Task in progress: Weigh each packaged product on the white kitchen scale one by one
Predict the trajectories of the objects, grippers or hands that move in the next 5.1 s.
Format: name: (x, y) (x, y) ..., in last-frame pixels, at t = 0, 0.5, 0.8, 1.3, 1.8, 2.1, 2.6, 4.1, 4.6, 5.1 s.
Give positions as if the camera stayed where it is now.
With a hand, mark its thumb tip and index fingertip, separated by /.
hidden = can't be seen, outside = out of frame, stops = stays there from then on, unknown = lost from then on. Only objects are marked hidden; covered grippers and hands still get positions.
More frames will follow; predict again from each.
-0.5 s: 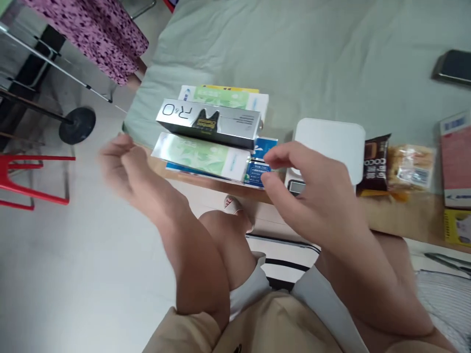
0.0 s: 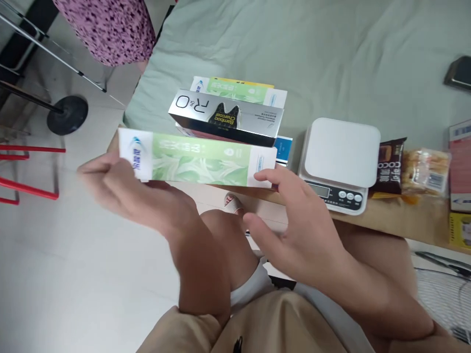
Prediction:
green and white toothpaste box: (197, 161) (455, 112) (361, 143) (373, 145) (408, 141) outside outside outside stops
silver and black R&O toothpaste box: (225, 116) (225, 116) (225, 116) (225, 116) (225, 116) (225, 116) (225, 116) (225, 116) (224, 116) (345, 192)
left hand: (208, 146)/(195, 131) (391, 199)/(360, 145) (337, 184)/(326, 181) (351, 185)/(349, 153) (390, 182)/(392, 138) outside outside (163, 126)/(176, 139) unknown

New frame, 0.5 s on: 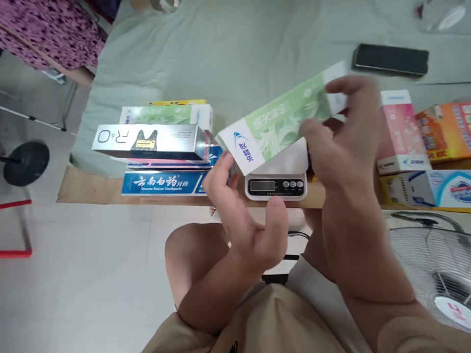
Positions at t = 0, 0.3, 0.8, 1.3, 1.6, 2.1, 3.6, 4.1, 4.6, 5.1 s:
green and white toothpaste box: (283, 118) (282, 140) (289, 140) (313, 132) (439, 93) (426, 108) (419, 120) stops
silver and black R&O toothpaste box: (151, 141) (151, 141) (151, 141) (151, 141) (151, 141) (151, 141) (151, 141) (152, 143) (285, 185) (276, 212)
left hand: (271, 195)/(235, 155) (269, 181)/(257, 181) (282, 179)/(269, 153) (308, 170)/(294, 133) (424, 142)/(429, 110) (431, 141)/(417, 127) (68, 174)/(85, 183) unknown

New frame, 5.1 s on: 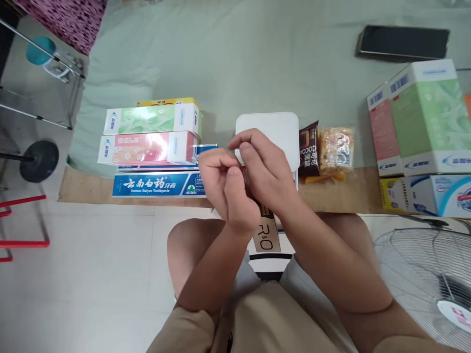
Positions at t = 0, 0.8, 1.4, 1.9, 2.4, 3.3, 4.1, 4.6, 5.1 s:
silver and black R&O toothpaste box: (263, 218) (279, 175) (267, 147) (280, 146) (321, 135) (377, 121) (374, 131) stops
pink and white toothpaste box: (147, 149) (147, 149) (147, 149) (147, 149) (147, 149) (147, 149) (147, 149) (147, 149) (145, 135)
left hand: (227, 160)/(238, 173) (268, 186)/(265, 156) (267, 157)/(263, 145) (295, 186)/(281, 135) unknown
right hand: (242, 142)/(230, 150) (305, 83)/(289, 101) (294, 170)/(288, 166) (334, 179)/(330, 184) unknown

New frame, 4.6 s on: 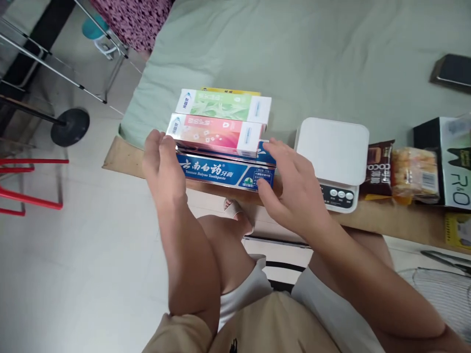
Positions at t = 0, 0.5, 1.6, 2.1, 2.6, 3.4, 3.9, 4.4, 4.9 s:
pink and white toothpaste box: (215, 133) (242, 114) (351, 141) (342, 143) (334, 147) (326, 146) (349, 134) outside hidden
right hand: (262, 181)/(257, 149) (288, 190)/(285, 159) (373, 230)/(373, 222) (346, 223)/(355, 205) (351, 218)/(358, 200) (344, 196)/(343, 180) (363, 196)/(367, 182) outside outside

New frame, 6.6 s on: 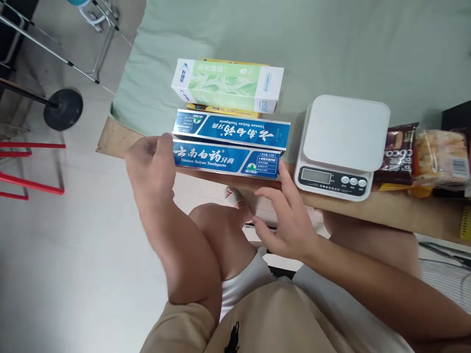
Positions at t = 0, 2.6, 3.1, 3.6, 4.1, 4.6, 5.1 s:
blue Yunnan Baiyao toothpaste box: (227, 160) (379, 115) (379, 115) (379, 115) (396, 119) (391, 110) (444, 4)
right hand: (256, 215)/(253, 198) outside outside/(467, 127) outside outside outside outside

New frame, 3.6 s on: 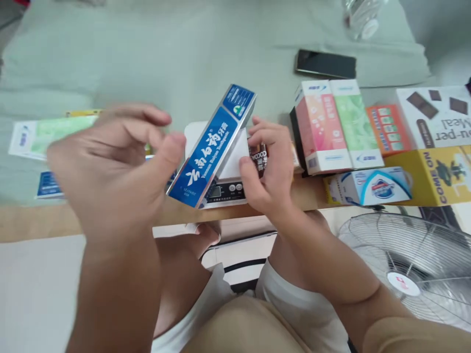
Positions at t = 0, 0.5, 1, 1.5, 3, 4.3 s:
blue Yunnan Baiyao toothpaste box: (212, 145) (226, 145) (226, 137) (236, 59) (289, 91) (289, 91)
blue Yunnan Baiyao toothpaste box: (50, 184) (50, 184) (50, 184) (50, 184) (50, 184) (89, 186)
right hand: (247, 160)/(244, 152) (278, 153)/(282, 146) (277, 130)/(268, 114) (283, 146)/(282, 136) (280, 124)/(277, 114) (149, 217)/(141, 195)

